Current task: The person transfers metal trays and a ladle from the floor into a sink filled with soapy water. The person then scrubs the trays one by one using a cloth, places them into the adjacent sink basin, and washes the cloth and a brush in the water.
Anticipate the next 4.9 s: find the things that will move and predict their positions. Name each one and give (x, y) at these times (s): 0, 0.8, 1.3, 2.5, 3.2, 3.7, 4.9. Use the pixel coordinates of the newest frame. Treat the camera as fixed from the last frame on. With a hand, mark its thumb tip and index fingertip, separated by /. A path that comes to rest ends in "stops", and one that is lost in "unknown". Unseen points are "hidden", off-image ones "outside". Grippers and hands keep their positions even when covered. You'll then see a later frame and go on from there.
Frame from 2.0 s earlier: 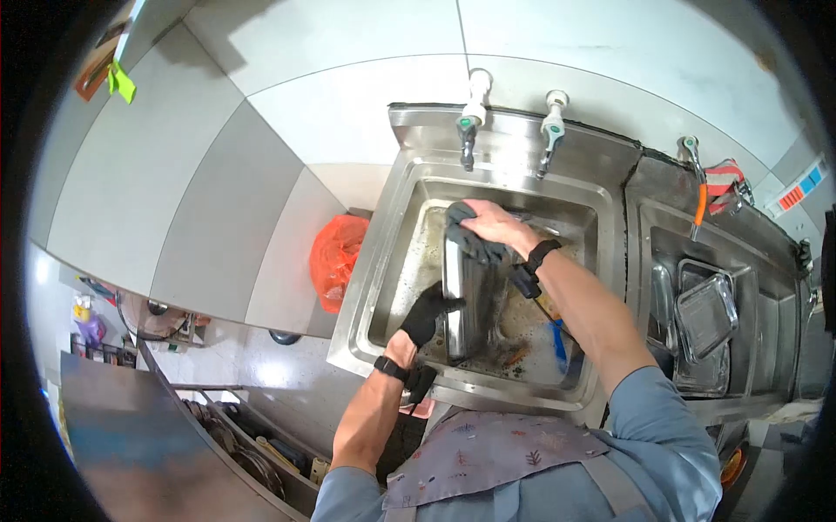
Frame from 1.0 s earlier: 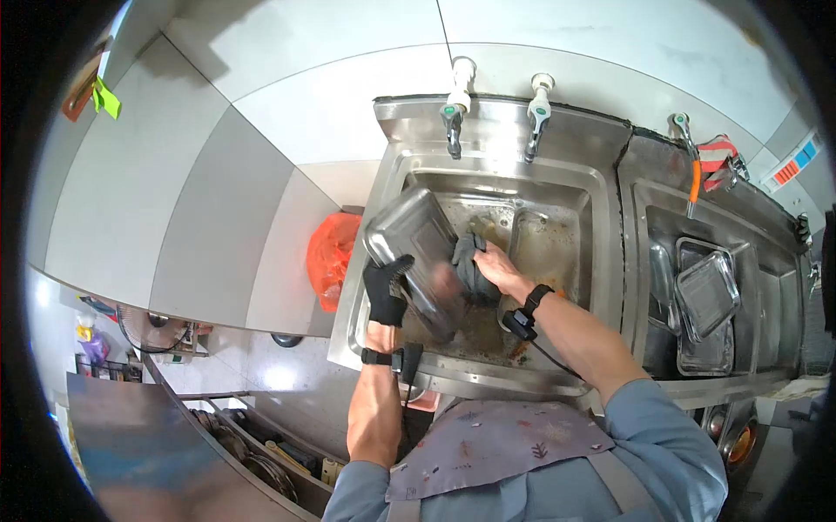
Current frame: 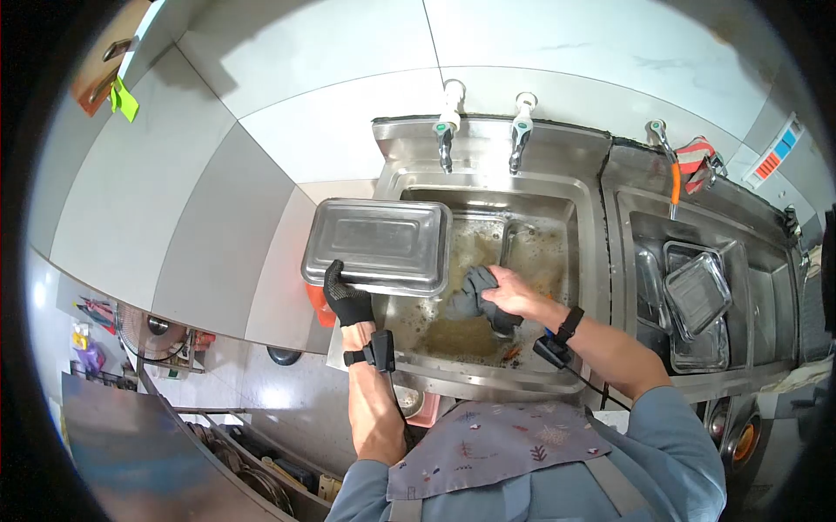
shallow steel tray: (378, 245) (479, 265) (685, 289) (678, 287) stops
deep rectangular steel tray: (534, 268) (534, 268) (534, 268) (526, 277) (513, 279) (493, 275) (484, 285)
dark grey cloth: (481, 295) (632, 380) (632, 380) (507, 302) (509, 177) (514, 194) (487, 232)
left hand: (350, 275)/(339, 263) (434, 262)/(443, 265) (503, 300)/(506, 305) (501, 268)/(494, 262) (487, 266)/(484, 259) (464, 267)/(467, 250) (446, 265)/(453, 255)
right hand: (482, 293)/(481, 278) (558, 294)/(547, 289) (703, 350)/(701, 342) (507, 315)/(516, 310) (503, 226)/(503, 216) (511, 235)/(514, 219) (468, 291)/(449, 282)

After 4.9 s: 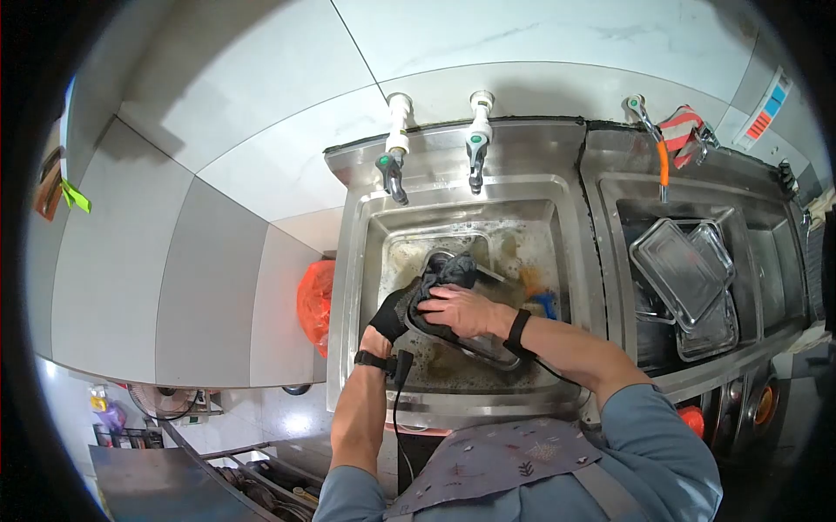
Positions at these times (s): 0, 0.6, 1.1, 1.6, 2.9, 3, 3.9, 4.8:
deep rectangular steel tray: (468, 311) (466, 287) (460, 276) (439, 283) (449, 290) (447, 283) (429, 283) (428, 289)
dark grey cloth: (447, 287) (480, 280) (463, 289) (481, 304) (480, 274) (485, 275) (490, 287) (412, 273)
left hand: (424, 297)/(430, 284) (424, 309)/(427, 300) (421, 309)/(421, 289) (395, 322)/(390, 299) (430, 337)/(420, 307) (430, 333)/(419, 305) (414, 342)/(411, 334) (424, 331)/(425, 320)
right hand: (451, 321)/(430, 316) (484, 287)/(477, 269) (455, 301)/(456, 274) (477, 304)/(478, 293) (484, 281)/(480, 256) (488, 286)/(486, 265) (496, 289)/(493, 282) (407, 283)/(407, 270)

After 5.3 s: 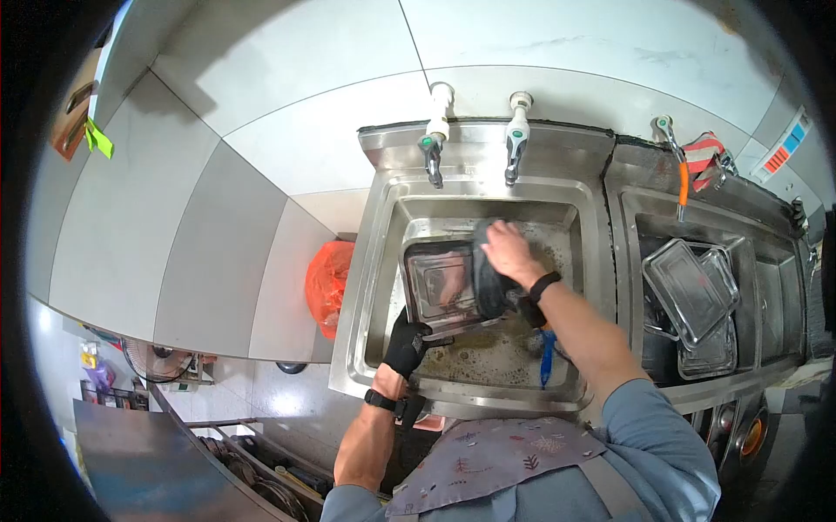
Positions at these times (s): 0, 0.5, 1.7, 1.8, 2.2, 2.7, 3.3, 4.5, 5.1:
deep rectangular steel tray: (452, 284) (440, 275) (448, 279) (447, 285) (438, 299) (441, 299) (445, 302) (439, 281) (428, 281)
dark grey cloth: (489, 271) (511, 283) (509, 295) (511, 278) (511, 274) (478, 276) (424, 279) (465, 295) (447, 314)
left hand: (432, 336)/(433, 327) (400, 337)/(404, 325) (377, 295)/(375, 281) (375, 297)/(374, 285) (374, 309)/(377, 302) (382, 292)/(389, 301) (406, 294)/(405, 289) (409, 288)/(414, 293) (394, 292)/(403, 297)
right hand: (482, 247)/(490, 236) (536, 260)/(543, 255) (511, 264)/(515, 252) (510, 271)/(512, 259) (524, 255)/(519, 244) (476, 286)/(482, 267) (406, 301)/(405, 285) (467, 294)/(462, 279) (457, 348)/(445, 342)

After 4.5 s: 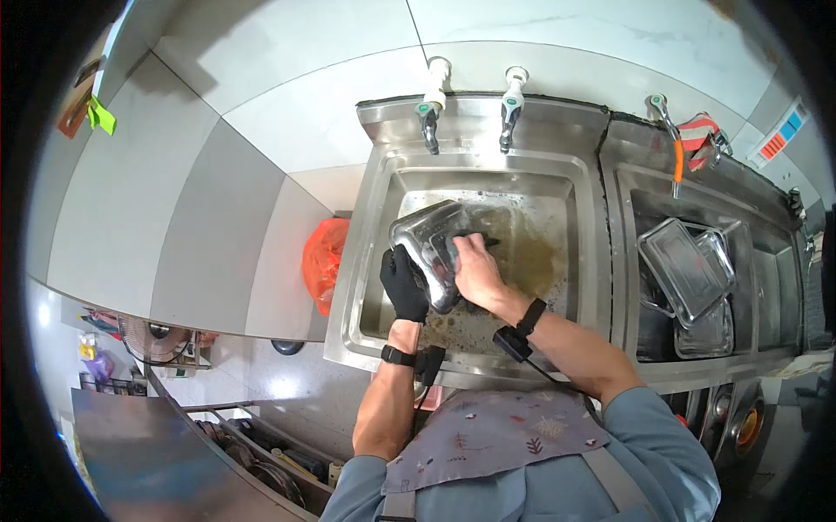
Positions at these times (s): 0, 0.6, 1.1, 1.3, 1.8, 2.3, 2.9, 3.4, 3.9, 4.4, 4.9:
deep rectangular steel tray: (435, 251) (424, 250) (406, 262) (417, 262) (501, 256) (696, 270) (682, 266) stops
dark grey cloth: (460, 252) (441, 266) (485, 272) (498, 285) (498, 285) (498, 285) (497, 263) (493, 255) (498, 250) (500, 251) (493, 198)
left hand: (405, 253)/(409, 258) (390, 257)/(398, 263) (342, 264)/(353, 257) (343, 272)/(354, 266) (426, 267)/(441, 263) (453, 278)/(447, 276) (435, 276)/(416, 261) (419, 277)/(407, 274) (413, 274)/(405, 273) (427, 262)/(416, 259) (422, 264)/(413, 263)
right hand: (462, 259)/(458, 244) (452, 311)/(440, 305) (499, 266)/(491, 259) (496, 255)/(491, 231) (598, 258)/(598, 234) (731, 305)/(741, 295) (520, 250)/(534, 240) (506, 266)/(515, 262) (514, 259)/(523, 254) (518, 258)/(532, 249) (505, 198)/(522, 187)

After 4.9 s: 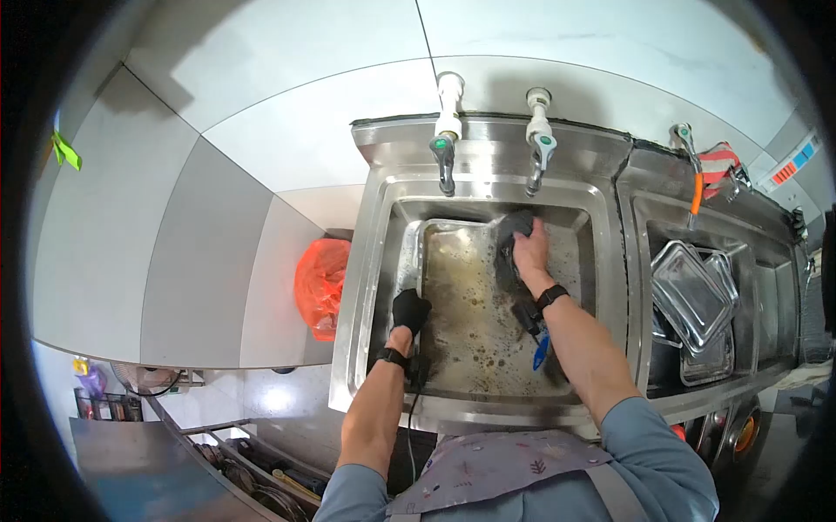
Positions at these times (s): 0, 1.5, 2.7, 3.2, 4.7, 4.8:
large steel tray: (475, 304) (487, 306) (481, 312) (492, 309) stops
dark grey cloth: (513, 244) (486, 250) (458, 251) (472, 309) (523, 241) (520, 249)
left hand: (427, 301)/(417, 298) (441, 311)/(433, 279) (445, 306)/(444, 283) (433, 291)/(442, 281) (444, 306)/(442, 295) (444, 305)/(438, 293)
right hand: (517, 232)/(535, 219) (482, 254)/(492, 245) (448, 244)/(457, 221) (450, 329)/(445, 303) (518, 254)/(523, 245) (511, 261)/(520, 248)

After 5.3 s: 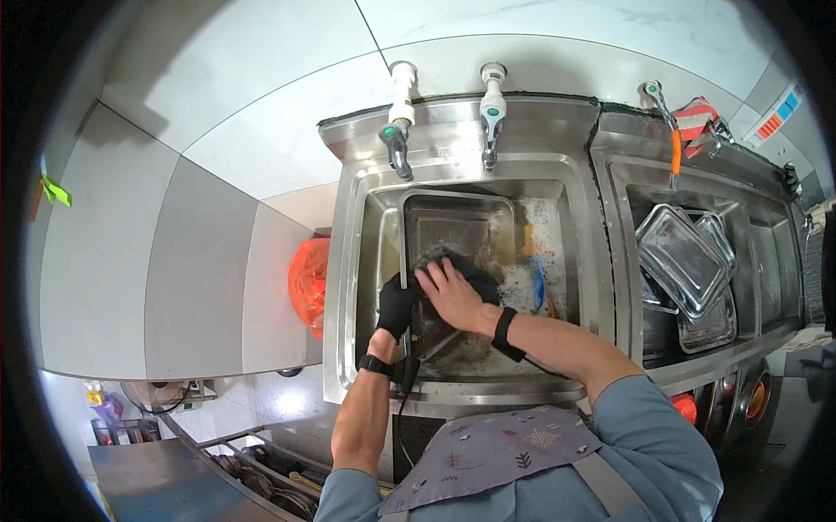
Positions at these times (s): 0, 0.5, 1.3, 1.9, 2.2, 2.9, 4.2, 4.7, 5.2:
dark grey cloth: (457, 275) (472, 228) (494, 273) (502, 283) (453, 291) (496, 240) (480, 262) (453, 269) (446, 270)
small steel ladle: (445, 343) (445, 343) (445, 343) hidden hidden (443, 285) (452, 275) (450, 259) (437, 278)
left hand: (417, 288)/(416, 276) (417, 292)/(415, 279) (425, 288)/(413, 276) (440, 325)/(443, 321) (444, 315)/(443, 314) (429, 303)/(421, 306) (443, 295)/(437, 300) (444, 289)/(440, 291) (427, 283)/(426, 290)
right hand: (439, 292)/(426, 266) (485, 237)/(465, 219) (493, 278)/(488, 253) (494, 288)/(493, 269) (469, 298)/(458, 283) (508, 224)/(502, 202) (475, 248)/(486, 242) (456, 256)/(447, 257) (438, 268)/(438, 262)

